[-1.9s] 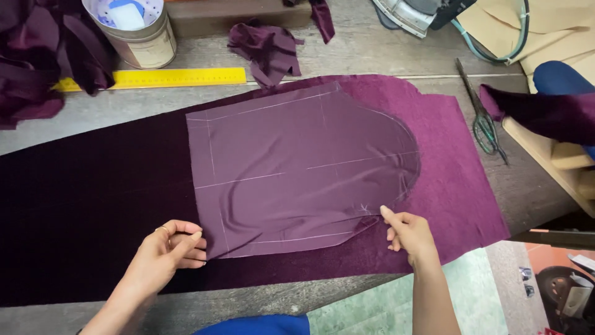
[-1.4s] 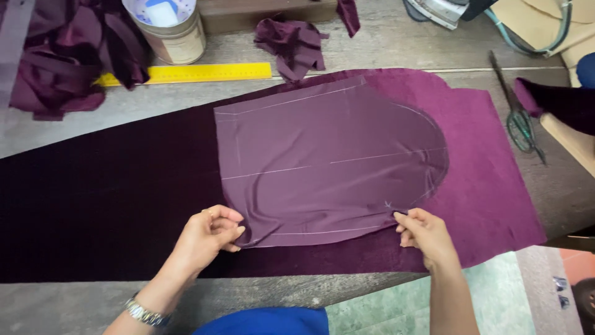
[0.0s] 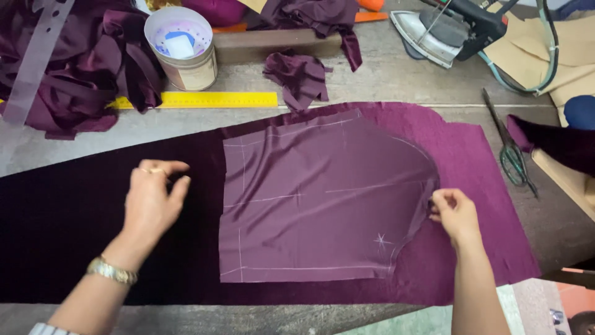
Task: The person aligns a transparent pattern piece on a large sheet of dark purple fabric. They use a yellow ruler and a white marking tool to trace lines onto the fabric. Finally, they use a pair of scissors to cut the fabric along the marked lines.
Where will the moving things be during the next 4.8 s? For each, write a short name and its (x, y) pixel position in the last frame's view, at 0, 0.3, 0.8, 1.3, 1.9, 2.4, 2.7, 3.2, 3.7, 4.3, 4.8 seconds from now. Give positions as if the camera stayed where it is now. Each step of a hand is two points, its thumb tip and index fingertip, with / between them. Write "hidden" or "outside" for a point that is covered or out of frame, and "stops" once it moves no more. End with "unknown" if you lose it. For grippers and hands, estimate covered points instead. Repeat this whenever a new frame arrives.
left hand: (185, 180)/(186, 169) (127, 173)/(117, 155) (107, 173)/(96, 162) (224, 165)/(212, 165) (227, 171)/(218, 170) (231, 173)/(225, 172) (229, 162)/(213, 160) (231, 169)/(226, 173) (225, 175)/(239, 174) (236, 181)/(243, 171) (233, 182)/(240, 171)
right hand: (435, 195)/(435, 195) (438, 161)/(439, 154) (432, 148)/(434, 149) (360, 116)/(360, 113) (446, 164)/(444, 165) (429, 179)/(438, 180) (429, 178)/(440, 179) (432, 179)/(438, 181) (428, 176)/(439, 173) stops

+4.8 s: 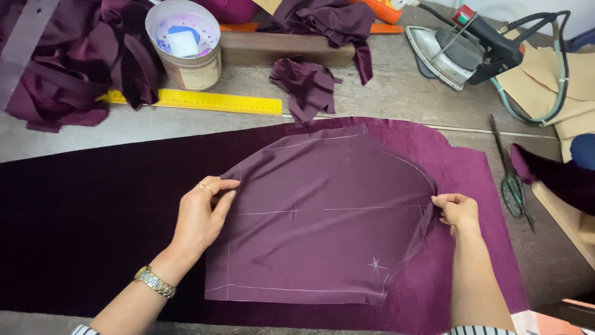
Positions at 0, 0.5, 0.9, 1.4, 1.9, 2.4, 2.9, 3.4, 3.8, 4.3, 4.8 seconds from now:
purple fabric sleeve pattern piece: (321, 213) (318, 215) (311, 221) (289, 218) (284, 216) (278, 214) (273, 212) (271, 212) (285, 219) (289, 222) (286, 235)
left hand: (230, 194)/(239, 184) (240, 206)/(240, 165) (190, 210)/(185, 151) (179, 197)/(172, 165) (177, 197)/(177, 168) (172, 198)/(173, 171) (173, 196)/(171, 168) (164, 203)/(158, 179) (164, 237)/(163, 226) (181, 254)/(169, 259) (184, 252)/(191, 233)
right hand: (432, 199)/(439, 199) (447, 188)/(453, 188) (465, 196)/(472, 189) (384, 177)/(387, 178) (337, 169)/(338, 160) (346, 156)/(347, 147) (342, 135)/(343, 131) (355, 162)/(357, 157) (379, 256)/(381, 258) (355, 277)/(366, 276) (366, 269)/(375, 265)

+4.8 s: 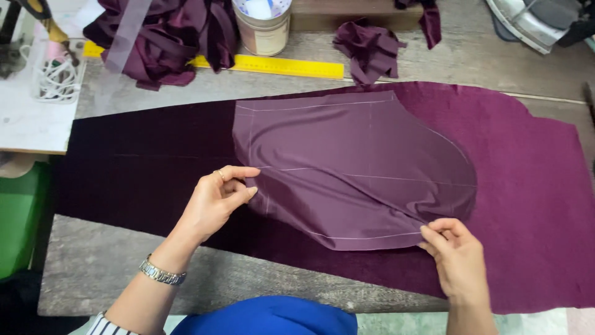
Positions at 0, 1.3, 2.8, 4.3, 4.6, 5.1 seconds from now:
left hand: (254, 190)/(259, 175) (239, 228)/(232, 224) (221, 224)/(219, 227) (246, 106)/(242, 103) (246, 105)/(241, 101) (232, 125)/(226, 128)
right hand: (423, 231)/(434, 228) (415, 256)/(407, 246) (411, 254)/(408, 253) (407, 111)/(409, 102) (408, 112)/(410, 102) (412, 109)/(415, 105)

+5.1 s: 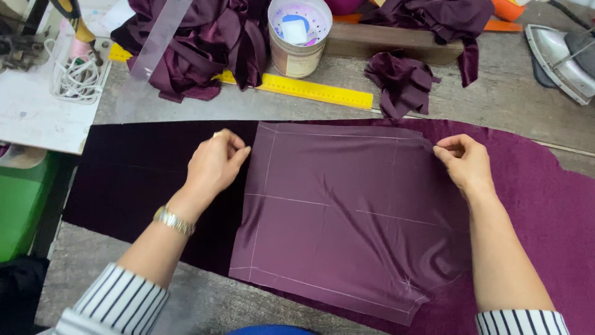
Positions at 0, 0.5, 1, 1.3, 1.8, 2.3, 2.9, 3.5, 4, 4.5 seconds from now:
small purple fabric scrap: (402, 82) (402, 82) (402, 82) (402, 82) (402, 82) (395, 77) (415, 74) stops
left hand: (247, 150)/(240, 153) (248, 203)/(239, 208) (237, 191)/(232, 188) (295, 191)/(291, 158) (315, 175)/(308, 141) (314, 176)/(308, 142) (312, 176)/(306, 142) (312, 177)/(306, 141) (309, 175)/(301, 140) (317, 210)/(317, 170)
right hand: (436, 150)/(439, 146) (437, 162)/(438, 161) (458, 180)/(460, 178) (453, 171)/(452, 169) (413, 139)/(421, 131) (412, 102)/(391, 91) (418, 130)/(426, 124) (434, 132)/(431, 124) (362, 158)/(361, 139) (504, 226)/(511, 226)

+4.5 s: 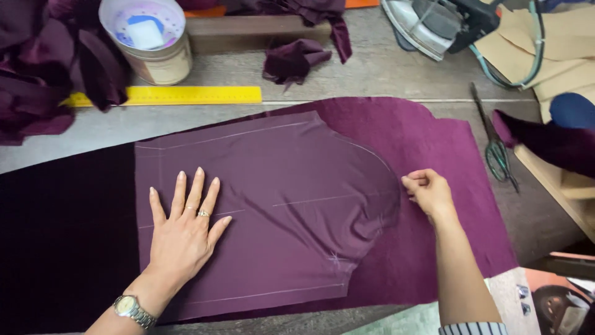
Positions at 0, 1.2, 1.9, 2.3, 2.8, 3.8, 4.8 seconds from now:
left hand: (229, 220)/(217, 179) (237, 227)/(226, 186) (238, 225)/(226, 184) (260, 167)/(256, 151) (307, 122)/(302, 113) (307, 119)/(309, 116) (275, 207)/(279, 164)
right hand: (404, 180)/(409, 179) (397, 177)/(405, 177) (402, 170)/(406, 166) (391, 160)/(398, 154) (394, 170)/(396, 164) (387, 179)/(388, 172) (334, 198)/(342, 172)

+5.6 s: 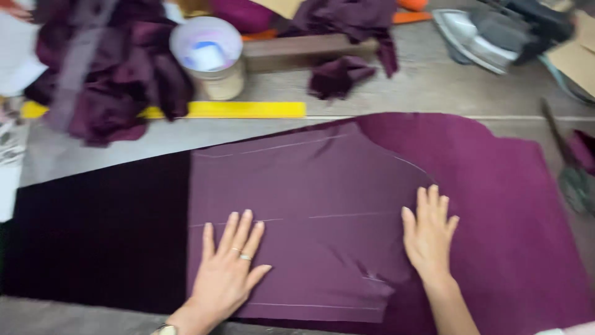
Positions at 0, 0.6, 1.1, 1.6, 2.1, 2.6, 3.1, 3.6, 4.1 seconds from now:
yellow ruler: (156, 112) (156, 112) (168, 120) (177, 126) (173, 124) (193, 104) (270, 74) (235, 240) (228, 304)
white tailor's chalk: (207, 58) (207, 58) (207, 58) (215, 62) (217, 63) (327, 73) (387, 264) (416, 245) (320, 234)
left hand: (269, 267)/(261, 223) (226, 170)/(223, 149) (219, 115)/(218, 112) (226, 118)/(225, 113) (234, 116)/(233, 114) (232, 91)/(238, 85) (283, 80)/(305, 63) (347, 257)/(375, 232) (252, 333)/(228, 295)
right hand: (406, 210)/(421, 190) (395, 195)/(403, 175) (288, 118)/(284, 112) (215, 67)/(208, 45) (216, 76)/(216, 51) (329, 70)/(335, 67) (390, 265)/(386, 264) (419, 251)/(408, 231) (320, 239)/(310, 229)

